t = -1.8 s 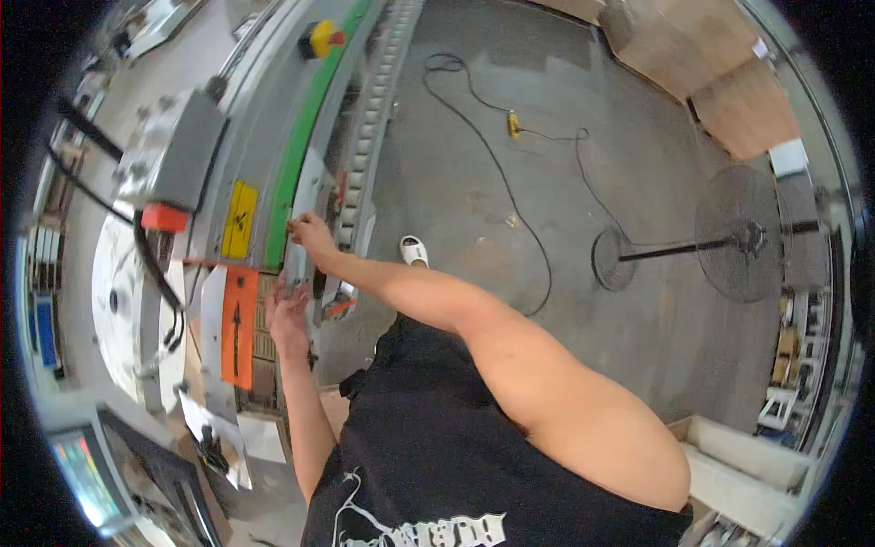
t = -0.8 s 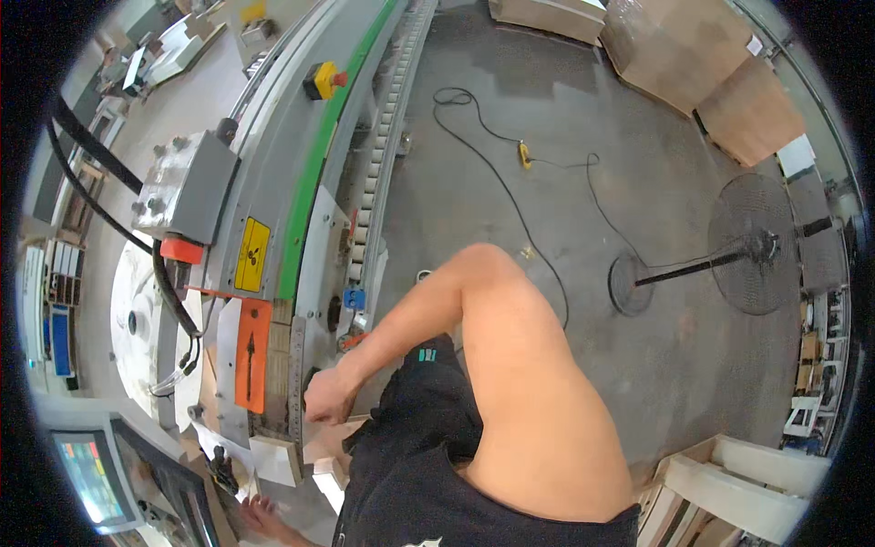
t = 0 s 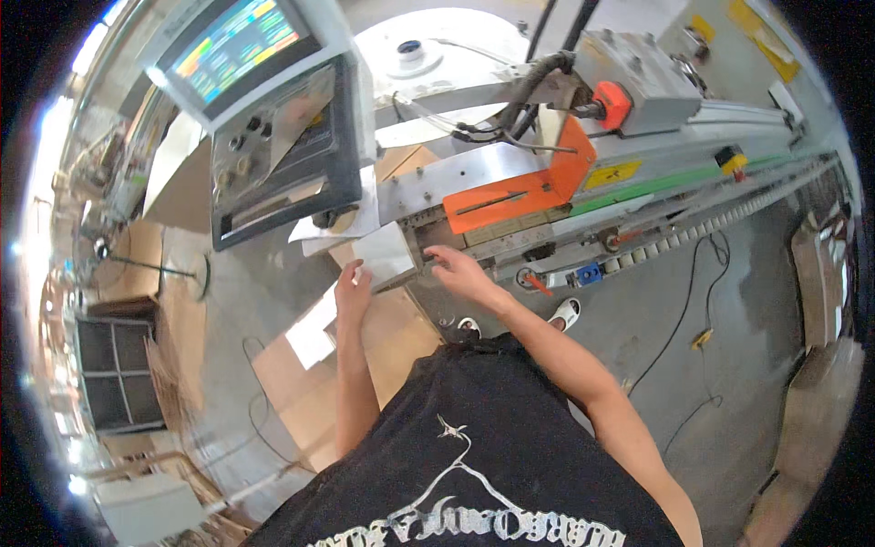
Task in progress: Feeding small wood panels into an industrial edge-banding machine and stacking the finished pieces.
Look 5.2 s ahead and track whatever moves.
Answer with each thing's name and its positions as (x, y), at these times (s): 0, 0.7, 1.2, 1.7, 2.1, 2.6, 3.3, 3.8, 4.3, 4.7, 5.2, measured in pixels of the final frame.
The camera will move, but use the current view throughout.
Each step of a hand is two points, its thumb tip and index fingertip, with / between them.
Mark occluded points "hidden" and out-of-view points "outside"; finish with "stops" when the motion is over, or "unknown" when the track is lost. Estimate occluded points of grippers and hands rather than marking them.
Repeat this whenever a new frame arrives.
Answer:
small white wood panel: (384, 254) (426, 240) (459, 237) (487, 246) (492, 244) (505, 247) (517, 219) (562, 225) hidden hidden hidden
small white wood panel: hidden (381, 256) (381, 256) (381, 256) (381, 256) (381, 256) (381, 256) (381, 256) (381, 256) (384, 256) (446, 233)
left hand: (366, 273)/(359, 261) (431, 256)/(426, 246) (422, 271)/(418, 260) (422, 260)/(422, 249) (425, 261)/(425, 252) (427, 267)/(430, 250) (473, 265)/(475, 240) (535, 244)/(537, 220) (413, 282)/(412, 276) (383, 284)/(374, 275) (437, 258)/(431, 249)
right hand: (438, 268)/(429, 253) (478, 263)/(473, 246) (450, 274)/(447, 260) (449, 258)/(447, 247) (454, 256)/(450, 246) (469, 251)/(466, 245) (529, 250)/(532, 244) (579, 229)/(583, 224) (481, 271)/(476, 264) (425, 272)/(420, 263) (491, 256)/(488, 244)

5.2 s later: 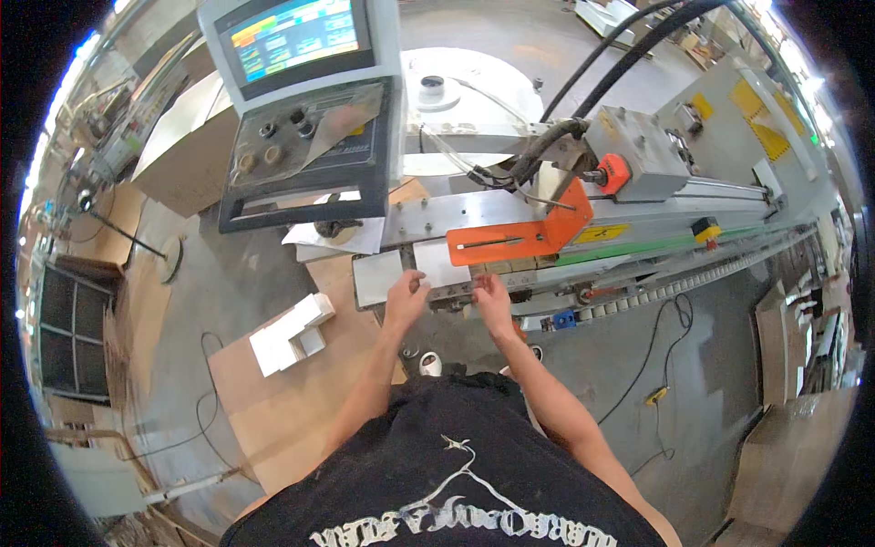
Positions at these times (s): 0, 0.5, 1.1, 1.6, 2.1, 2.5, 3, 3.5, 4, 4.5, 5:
small white wood panel: (440, 264) (439, 265) (485, 269) (533, 263) hidden hidden hidden hidden hidden hidden hidden
small white wood panel: (377, 276) (377, 276) (377, 276) (377, 276) (377, 276) (377, 276) (424, 269) (440, 267) (452, 270) (507, 266) hidden
left hand: (425, 287)/(419, 277) (424, 295)/(421, 286) (443, 302)/(451, 284) (494, 295)/(504, 274) (476, 319)/(485, 309) (356, 296)/(354, 290) (401, 291)/(399, 282) (416, 287)/(416, 280) (423, 293)/(427, 282) (468, 291)/(474, 274) (524, 290)/(531, 275)
right hand: (475, 292)/(473, 281) (461, 296)/(460, 283) (493, 292)/(494, 284) (536, 286)/(539, 282) (570, 281)/(571, 279) (432, 302)/(425, 293) (452, 293)/(451, 282) (451, 297)/(448, 286) (465, 298)/(465, 285) (514, 290)/(519, 284) (576, 277)/(579, 276)

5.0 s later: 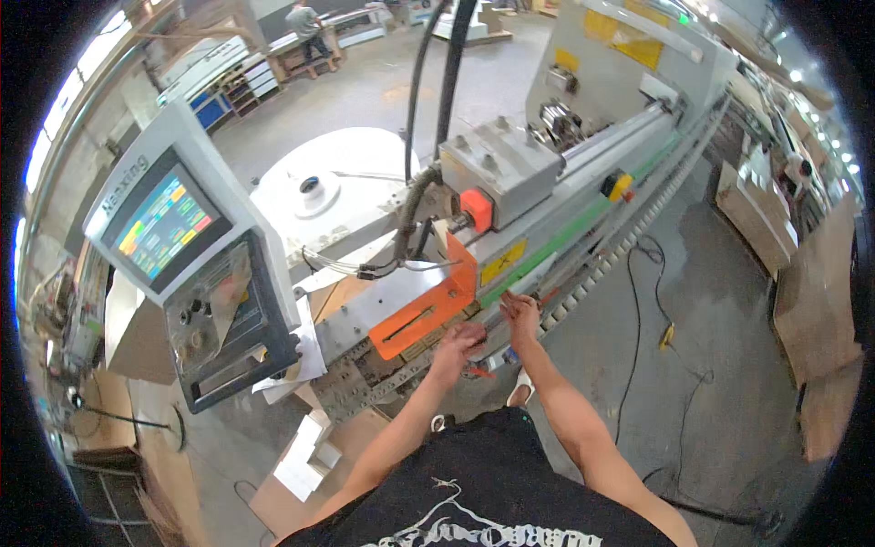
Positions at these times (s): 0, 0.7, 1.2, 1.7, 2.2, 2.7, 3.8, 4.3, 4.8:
stack of small white wood panels: (316, 424) (316, 424) (316, 424) (316, 424) (316, 424) (316, 424) (316, 424) (319, 419) (332, 432)
left hand: (469, 342)/(470, 324) (447, 416)/(449, 416) (511, 361)/(504, 370) (567, 500)/(577, 452) outside outside (318, 432)/(336, 434) (319, 417)/(331, 421) (333, 431)/(343, 431)
right hand: (514, 301)/(516, 298) (508, 346)/(505, 342) (475, 380)/(470, 376) (415, 418)/(409, 417) (381, 415)/(379, 416) (360, 436)/(357, 436) (342, 413)/(343, 410) (352, 394)/(347, 389) (372, 402)/(361, 393)

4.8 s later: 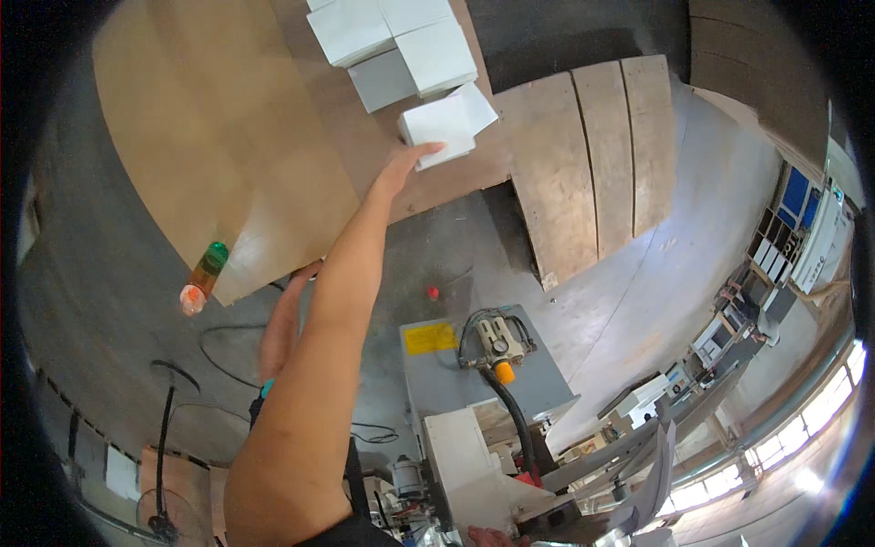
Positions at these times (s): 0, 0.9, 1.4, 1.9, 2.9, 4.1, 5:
stack of small white wood panels: (436, 131) outside outside outside (508, 543) outside outside
small white wood panel: hidden hidden hidden hidden hidden (440, 540) (482, 532)
left hand: (438, 149)/(424, 140) outside outside outside outside/(520, 517) outside/(463, 538) (451, 543)/(470, 532)
right hand: (459, 532)/(478, 515) outside outside outside/(521, 545) outside/(509, 532) (421, 546)/(430, 525) (442, 540)/(450, 528)

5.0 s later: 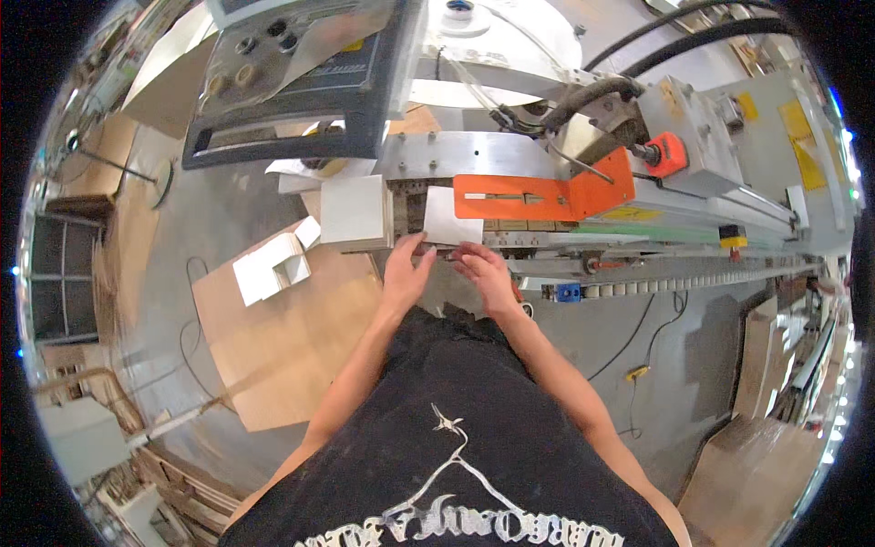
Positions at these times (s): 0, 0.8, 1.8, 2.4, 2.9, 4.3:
small white wood panel: (451, 217) (454, 213) (459, 212) (501, 226) (540, 227) hidden
left hand: (431, 254)/(421, 235) (429, 247)/(432, 236) (437, 242)/(437, 227) (453, 247)/(463, 221) (502, 243)/(513, 217) (557, 378)/(555, 378)
right hand: (468, 260)/(462, 249) (468, 249)/(465, 242) (485, 253)/(479, 242) (519, 250)/(521, 246) (561, 251)/(563, 248) (549, 400)/(547, 395)

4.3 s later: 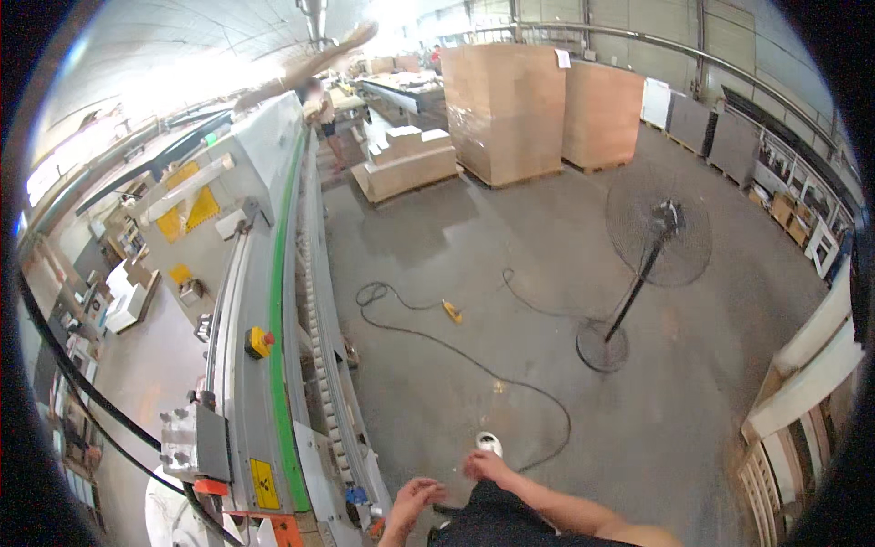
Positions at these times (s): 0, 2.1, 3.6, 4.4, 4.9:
black pedestal fan: (658, 230) hidden (687, 243) stops
left hand: (430, 485)/(433, 483) (578, 385)/(578, 393) (592, 359)/(588, 367) (533, 461)/(525, 460) (467, 410)/(461, 408)

